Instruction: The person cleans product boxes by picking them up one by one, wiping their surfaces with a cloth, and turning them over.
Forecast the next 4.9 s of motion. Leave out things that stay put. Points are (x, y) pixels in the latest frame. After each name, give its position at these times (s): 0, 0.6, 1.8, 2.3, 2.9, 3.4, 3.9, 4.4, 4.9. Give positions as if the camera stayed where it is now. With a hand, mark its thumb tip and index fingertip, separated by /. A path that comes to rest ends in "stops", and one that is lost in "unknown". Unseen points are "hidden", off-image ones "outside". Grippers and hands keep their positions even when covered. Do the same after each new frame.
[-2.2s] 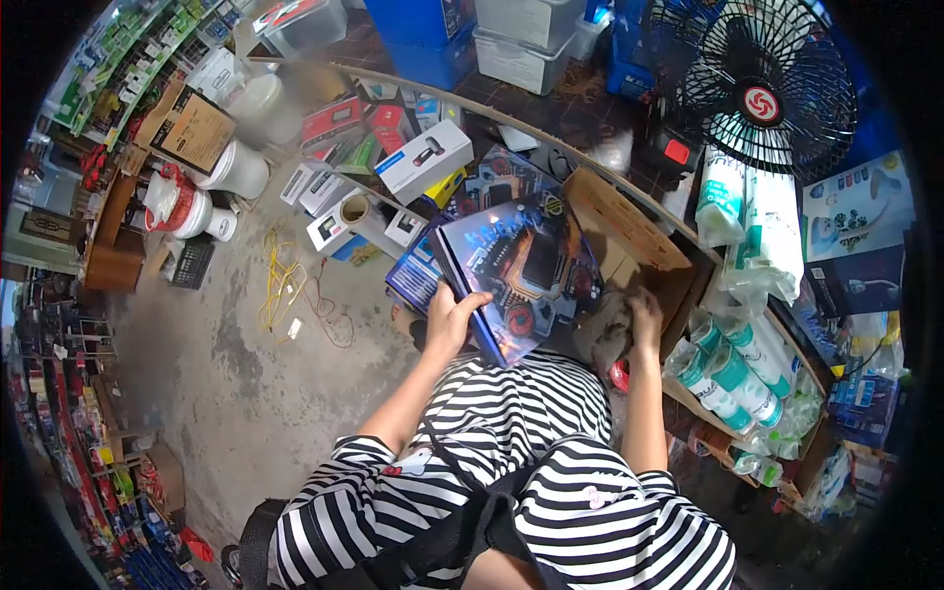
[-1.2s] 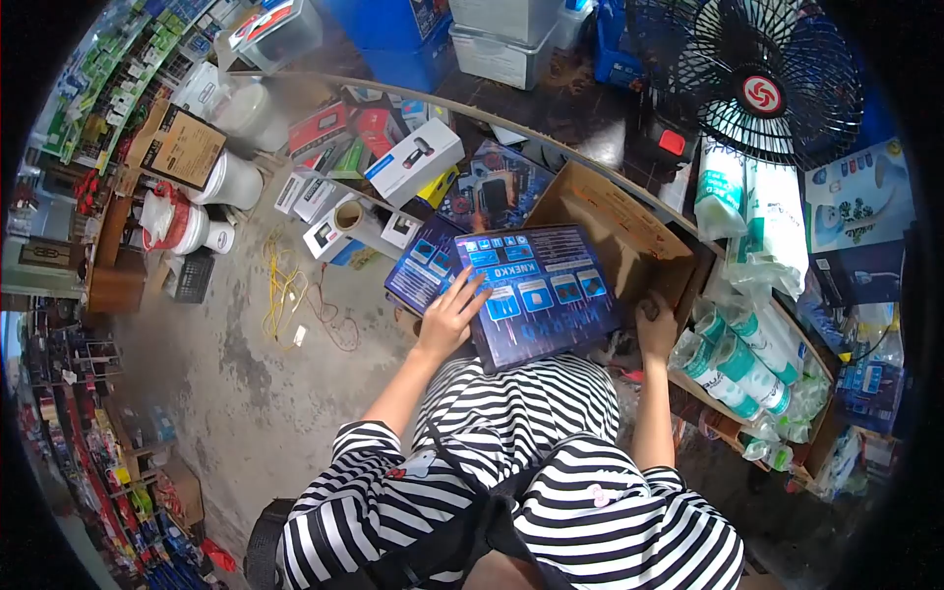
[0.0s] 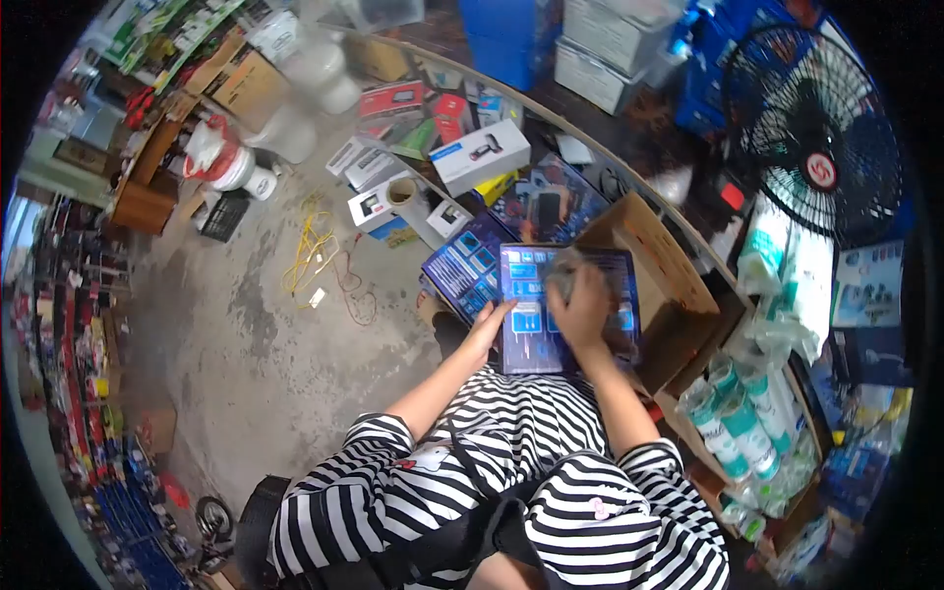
blue Knekko product box: (566, 308) (562, 304) (567, 304) (571, 302) (567, 305) (567, 306) (519, 284) (428, 237) (475, 271)
gray cleaning cloth: (565, 271) (576, 251) (615, 306) (505, 306) (609, 255) (600, 278) (631, 335) (622, 324) (621, 323)
left hand: (512, 300)/(513, 299) (488, 296)/(494, 296) (507, 294)/(514, 300) (474, 288)/(499, 293) (519, 308)/(505, 299) (522, 322)/(512, 305) (467, 310)/(451, 283) (425, 274)/(396, 247) (497, 321)/(514, 299)
right hand: (553, 285)/(573, 265) (570, 265)/(583, 240) (610, 333)/(620, 304) (512, 338)/(506, 306) (597, 269)/(613, 251) (596, 302)/(609, 273) (651, 298)/(660, 300) (619, 324)/(633, 320) (618, 324)/(633, 322)

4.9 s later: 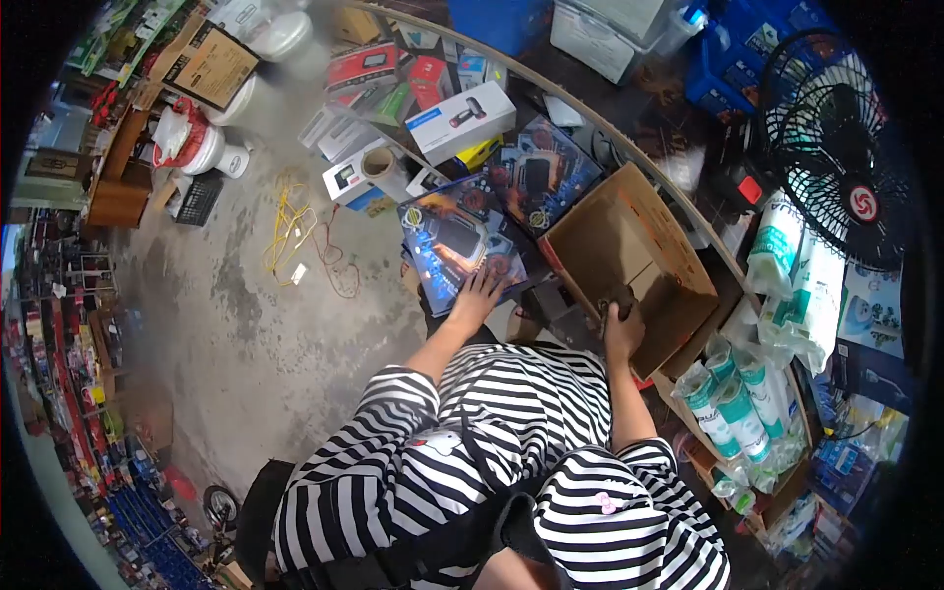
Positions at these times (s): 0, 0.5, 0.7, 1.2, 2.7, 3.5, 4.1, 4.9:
blue Knekko product box: (460, 243) (466, 228) stops
blue Knekko product box: (540, 174) (540, 174) (540, 174) (538, 183) (545, 185) (525, 152) (516, 209) (553, 272)
gray cleaning cloth: (617, 302) (619, 300) (620, 303) (619, 302) (620, 302) (621, 303) (624, 304) (540, 309)
left hand: (486, 300)/(504, 276) (516, 270)/(525, 251) (524, 196)/(521, 184) (523, 159)/(498, 157) (533, 164)/(517, 141) (527, 143)/(536, 108) (459, 236)/(484, 183) (516, 271)/(513, 266)
right hand: (614, 304)/(629, 301) (618, 301)/(633, 299) (619, 303)/(633, 301) (620, 302)/(639, 302) (623, 303)/(629, 305) (623, 303)/(629, 309) (620, 304)/(635, 303) (546, 344)/(534, 312)

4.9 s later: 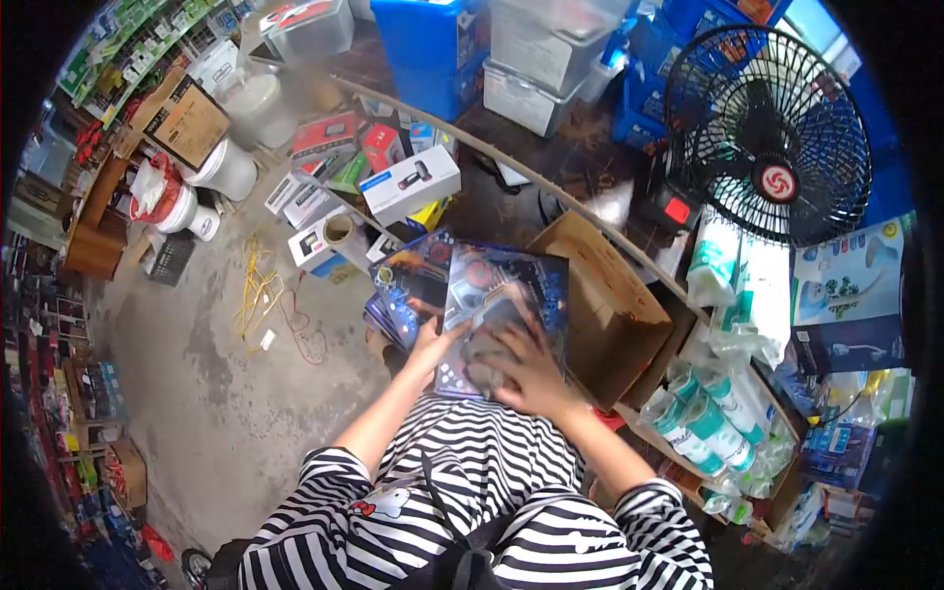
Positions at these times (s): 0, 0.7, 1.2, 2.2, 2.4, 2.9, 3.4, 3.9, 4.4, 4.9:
blue Knekko product box: (501, 320) (504, 323) (503, 323) (506, 325) (504, 326) (507, 324) (505, 321) (508, 320) (505, 322) (470, 304)
gray cleaning cloth: (488, 354) (470, 354) (501, 251) (549, 297) (551, 372) (550, 261) (542, 339) (484, 340) (578, 305) (455, 416)
left hand: (466, 323)/(463, 318) (412, 304)/(432, 314) (422, 306)/(431, 316) (453, 316)/(454, 319) (453, 316)/(452, 321) (452, 311)/(456, 317) (439, 308)/(452, 309) (434, 306)/(450, 311) (456, 298)/(452, 307) (417, 305)/(451, 321)
right hand: (498, 387)/(483, 357) (484, 386)/(466, 361) (492, 270)/(494, 243) (543, 323)/(548, 294) (554, 406)/(546, 380) (535, 276)/(542, 251) (554, 362)/(542, 341) (477, 372)/(457, 345) (579, 293)/(578, 285) (477, 463)/(469, 427)

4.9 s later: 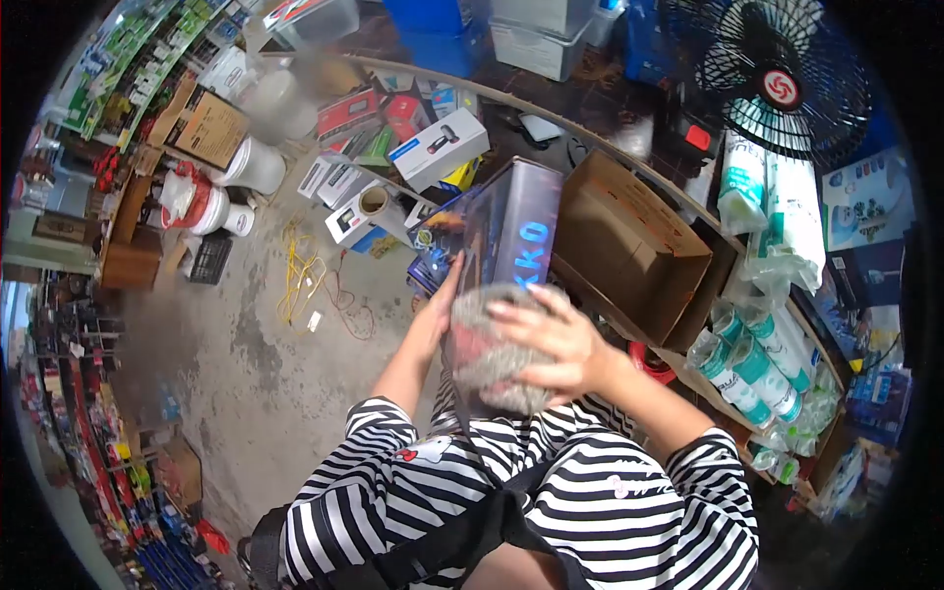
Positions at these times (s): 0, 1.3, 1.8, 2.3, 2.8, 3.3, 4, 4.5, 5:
blue Knekko product box: (509, 251) (463, 291) (517, 281) (535, 290) (533, 288) (534, 286) (460, 271) (483, 253) (469, 252)
gray cleaning cloth: (499, 348) (535, 170) (588, 264) (554, 242) (582, 219) (530, 294) (580, 311) (590, 308) (612, 297)
left hand: (457, 255)/(492, 270) (448, 293)/(485, 296) (410, 256)/(455, 254) (481, 297)/(476, 281) (455, 284)/(471, 281) (451, 284)/(474, 285) (430, 293)/(406, 278) (506, 313)/(509, 264) (477, 310)/(495, 276)
right hand: (523, 395)/(514, 360) (548, 187)/(514, 133) (592, 201)/(594, 190) (537, 272)/(542, 246) (576, 233)/(580, 204) (553, 328)/(530, 305) (604, 316)/(602, 292) (616, 299)/(608, 287) (646, 270)/(638, 264)

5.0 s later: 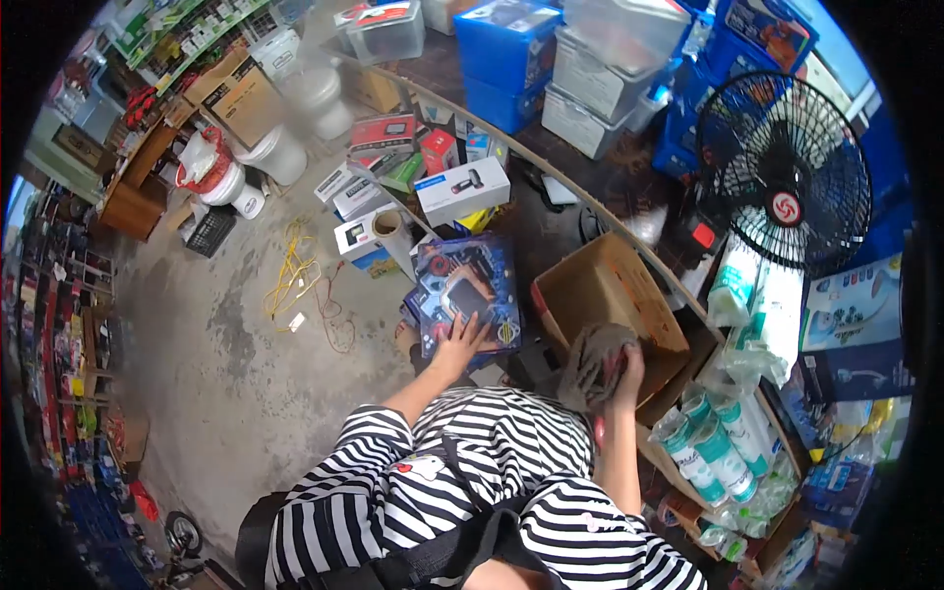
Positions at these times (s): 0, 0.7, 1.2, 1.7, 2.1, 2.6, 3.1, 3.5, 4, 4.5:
gray cleaning cloth: (594, 364) (670, 303) (652, 278) (593, 287) (372, 219) (349, 195) (303, 200) (321, 217) (325, 218) (352, 191)
red Maxben floodlight box: (382, 133) (382, 133) (382, 133) (382, 133) (382, 133) (382, 133) (384, 132) (385, 133) (377, 121) (339, 131)
left hand: (464, 351)/(488, 324) (439, 352)/(447, 325) (328, 332)/(330, 312) (341, 302)/(347, 293) (366, 213)/(370, 226) (336, 162)/(350, 176) (359, 145)/(363, 160) (369, 149)/(366, 160) (368, 134)/(367, 145) (318, 146)/(330, 148)
right hand: (631, 345)/(624, 339) (698, 254)/(709, 252) (670, 227)/(696, 257) (645, 258)/(635, 260) (374, 201)/(383, 207) (367, 198)/(375, 197) (286, 210)/(324, 192) (308, 219)/(340, 216) (314, 225)/(343, 220) (352, 187)/(373, 188)

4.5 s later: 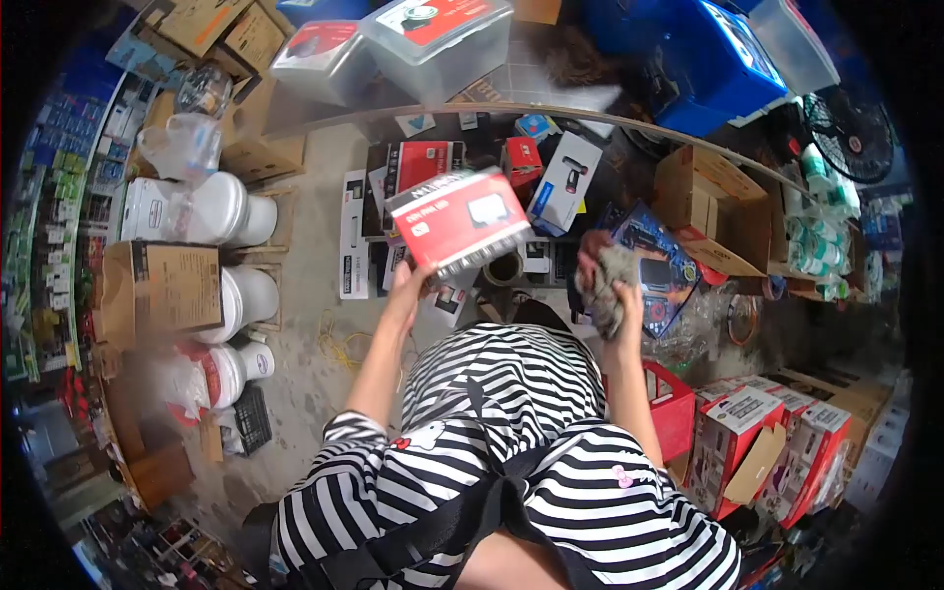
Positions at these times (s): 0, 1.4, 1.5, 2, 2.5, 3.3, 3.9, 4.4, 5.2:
gray cleaning cloth: (605, 282) (439, 361) (480, 331) (434, 332) (461, 262) (573, 246) (625, 227) (546, 236) (529, 272)
red Maxben floodlight box: (462, 223) (471, 302) (471, 307) (474, 302) (472, 312) (523, 239) (543, 242) (539, 238) (509, 241)
left hand: (433, 261)/(433, 249) (473, 269)/(508, 254) (474, 269)/(507, 253) (476, 268)/(507, 255) (481, 274)/(510, 264) (461, 227)/(520, 220) (501, 214)/(508, 216) (493, 210)/(500, 212) (453, 225)/(469, 220)
right hand: (620, 281)/(618, 262) (469, 399)/(442, 357) (496, 368)/(483, 323) (459, 376)/(444, 330) (468, 290)/(471, 246) (543, 291)/(563, 221) (641, 194)/(636, 195) (545, 267)/(541, 232) (542, 290)/(540, 260)

